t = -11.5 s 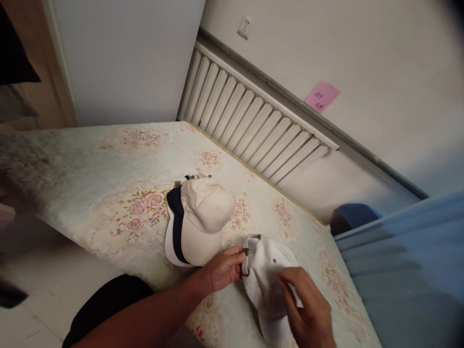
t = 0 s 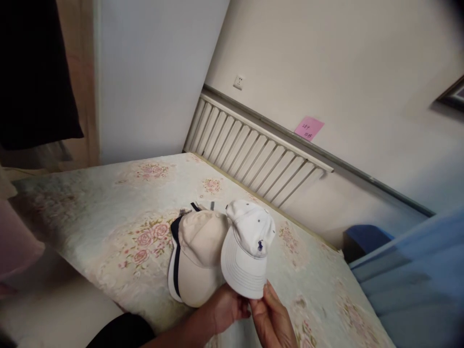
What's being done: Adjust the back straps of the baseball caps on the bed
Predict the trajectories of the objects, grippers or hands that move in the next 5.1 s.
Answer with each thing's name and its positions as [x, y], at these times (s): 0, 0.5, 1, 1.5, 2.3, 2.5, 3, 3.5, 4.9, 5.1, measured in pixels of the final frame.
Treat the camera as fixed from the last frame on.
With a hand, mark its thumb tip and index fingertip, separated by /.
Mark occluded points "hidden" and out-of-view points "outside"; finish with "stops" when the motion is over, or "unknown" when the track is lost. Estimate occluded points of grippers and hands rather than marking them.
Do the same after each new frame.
white baseball cap with navy logo: [249, 246] [262, 294] [264, 317] [271, 342] outside outside outside outside [269, 320] [272, 316]
left hand: [250, 281]/[257, 287] [246, 277]/[257, 275] [252, 298]/[261, 287] [256, 318]/[267, 303] [258, 324]/[269, 311] [258, 329]/[270, 314] [261, 328]/[270, 313] [258, 305]/[266, 304] [252, 283]/[264, 287] [252, 284]/[262, 283]
right hand: [263, 293]/[262, 278] [283, 344]/[278, 330] outside/[280, 335] outside/[285, 331] outside/[302, 340] outside/[316, 346] outside/[312, 333] unknown

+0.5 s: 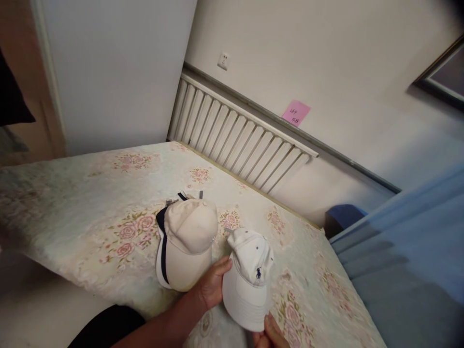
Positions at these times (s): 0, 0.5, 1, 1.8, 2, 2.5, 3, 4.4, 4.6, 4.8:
white baseball cap with navy logo: [249, 275] [250, 294] [257, 315] [269, 323] [269, 326] [268, 323] [257, 324] [255, 296] [258, 292] [259, 290]
left hand: [233, 261]/[244, 257] [239, 279]/[248, 268] [243, 296]/[254, 281] [245, 300]/[256, 288] [245, 305]/[257, 291] [248, 304]/[256, 290] [245, 284]/[253, 282] [240, 265]/[250, 268] [239, 266]/[249, 264] [239, 264]/[248, 263]
right hand: [268, 314]/[264, 304] [280, 327]/[266, 307] [280, 330]/[270, 303] [304, 325]/[284, 310] [317, 334]/[296, 313] [308, 316]/[294, 302] unknown

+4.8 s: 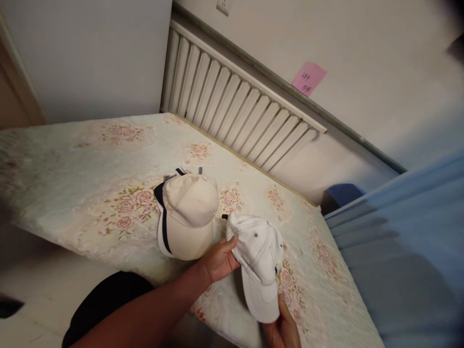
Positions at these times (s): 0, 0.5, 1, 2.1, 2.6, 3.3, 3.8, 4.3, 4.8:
white baseball cap with navy logo: [258, 259] [254, 258] [259, 256] [264, 254] [267, 257] [274, 261] [286, 260] stops
left hand: [239, 237]/[248, 235] [238, 236]/[245, 234] [240, 239]/[243, 233] [238, 238]/[244, 238] [245, 252]/[247, 246] [256, 278]/[256, 280] [241, 258]/[242, 262] [235, 274]/[236, 283] [249, 269]/[247, 271]
right hand: [281, 290]/[274, 281] [277, 294]/[281, 280] [284, 290]/[285, 276] [298, 283]/[295, 274] [296, 284]/[289, 269] [268, 273]/[269, 267] [295, 267]/[295, 258] [297, 265]/[297, 255] [292, 267]/[288, 257]

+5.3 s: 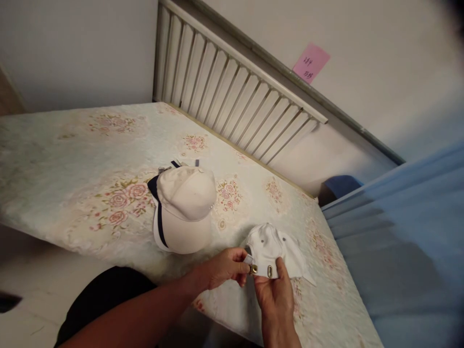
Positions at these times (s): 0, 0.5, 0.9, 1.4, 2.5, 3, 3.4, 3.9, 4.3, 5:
left hand: [252, 271]/[250, 266] [249, 257]/[247, 263] [249, 254]/[249, 261] [249, 259]/[246, 271] [250, 268]/[245, 279] [250, 267]/[246, 275] [251, 267]/[246, 275] [249, 267]/[245, 274] [249, 270]/[244, 277] [249, 266]/[245, 272]
right hand: [277, 255]/[271, 246] [258, 261]/[253, 256] [255, 262]/[251, 266] [259, 262]/[260, 263] [258, 264]/[258, 265] stops

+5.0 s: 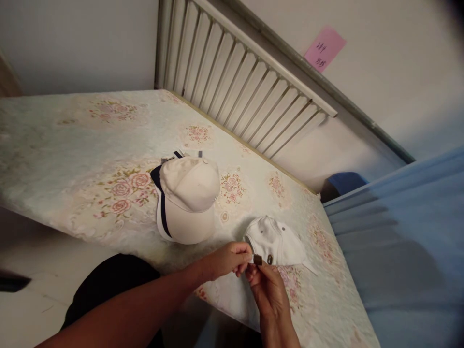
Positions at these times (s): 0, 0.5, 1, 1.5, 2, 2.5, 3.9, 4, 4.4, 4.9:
left hand: [252, 258]/[248, 264] [252, 259]/[249, 266] [252, 259]/[250, 259] [254, 260]/[249, 256] [254, 261]/[249, 253] [252, 262]/[252, 248] [254, 263]/[249, 253] [254, 263]/[249, 255] stops

